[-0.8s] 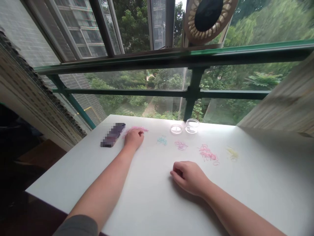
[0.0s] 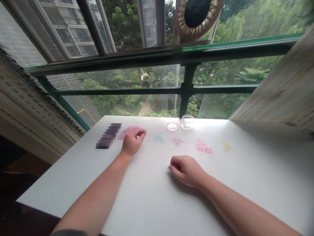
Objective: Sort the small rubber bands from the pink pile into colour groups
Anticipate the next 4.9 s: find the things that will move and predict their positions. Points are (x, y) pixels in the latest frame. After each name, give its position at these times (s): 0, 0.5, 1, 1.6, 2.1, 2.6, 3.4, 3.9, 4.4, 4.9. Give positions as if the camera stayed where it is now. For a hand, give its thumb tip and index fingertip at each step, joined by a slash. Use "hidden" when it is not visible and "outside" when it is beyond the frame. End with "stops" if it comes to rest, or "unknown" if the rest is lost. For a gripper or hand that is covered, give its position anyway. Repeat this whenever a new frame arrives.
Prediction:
small light blue rubber band: (145, 133) (170, 159) hidden hidden (171, 161) (170, 161) (171, 160) (171, 159) (156, 141) (156, 139)
left hand: (145, 134)/(146, 133) (167, 159)/(170, 160) (146, 144)/(147, 145) (164, 158)/(166, 152) (168, 162)/(170, 163) (167, 161)/(168, 162) (168, 160)/(168, 161) (167, 159)/(167, 162) (155, 141)/(156, 143) (155, 140)/(156, 140)
right hand: (173, 167)/(174, 170) (174, 161)/(174, 162) (177, 161)/(176, 163) (176, 161)/(175, 163) stops

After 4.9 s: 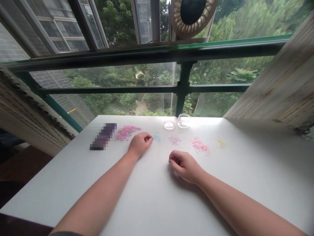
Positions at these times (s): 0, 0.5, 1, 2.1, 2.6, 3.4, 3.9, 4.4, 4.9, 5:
small light blue rubber band: (153, 138) (153, 138) hidden hidden hidden hidden (157, 134) (158, 134) hidden hidden
left hand: (151, 139)/(152, 140) (152, 139)/(152, 140) (152, 139)/(152, 140) (146, 140)/(148, 137) (142, 139)/(143, 135) (147, 141)/(148, 142) (156, 134)/(157, 134) (155, 134)/(158, 133) (140, 128)/(143, 125) (130, 127)/(134, 124)

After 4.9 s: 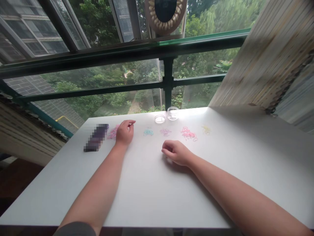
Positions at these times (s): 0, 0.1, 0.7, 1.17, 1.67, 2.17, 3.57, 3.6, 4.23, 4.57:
small purple rubber band: hidden hidden hidden hidden hidden hidden (124, 131) (127, 132) (174, 145) (174, 148)
left hand: (132, 125)/(135, 123) (121, 125)/(125, 122) (123, 138)/(124, 135) (120, 136)/(122, 133) (121, 135)/(121, 132) (125, 136)/(123, 134) (123, 130)/(123, 127) (126, 130)/(126, 127) (174, 146)/(174, 145) (172, 149)/(173, 150)
right hand: (165, 151)/(166, 153) (165, 151)/(166, 153) (165, 151)/(166, 153) (165, 151)/(166, 153) (165, 151)/(166, 153) (165, 151)/(166, 153) (165, 151)/(165, 153) (165, 151)/(164, 152) (175, 148)/(178, 151) (175, 149)/(178, 153)

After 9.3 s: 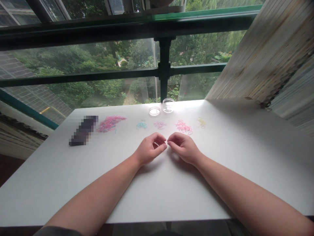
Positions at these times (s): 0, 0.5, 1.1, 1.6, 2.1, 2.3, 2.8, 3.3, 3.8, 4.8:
small purple rubber band: (167, 142) (167, 144) (166, 142) (164, 140) (163, 140) (165, 141) (165, 141) (166, 143) (160, 130) (159, 125)
left hand: (166, 146)/(166, 142) (167, 145)/(165, 145) (164, 143)/(164, 143) (161, 140)/(161, 140) (161, 141)/(162, 140) (163, 142)/(163, 142) (163, 142)/(163, 141) (164, 143)/(164, 144) (158, 131)/(158, 132) (157, 125)/(157, 124)

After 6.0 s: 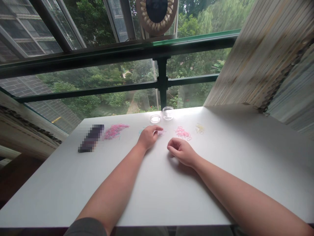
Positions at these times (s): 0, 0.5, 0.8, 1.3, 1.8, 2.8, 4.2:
left hand: (156, 133)/(162, 130) (158, 135)/(164, 131) (163, 137)/(165, 137) (161, 138)/(165, 134) (160, 137)/(161, 130) (158, 135)/(159, 129) (119, 140)/(120, 142)

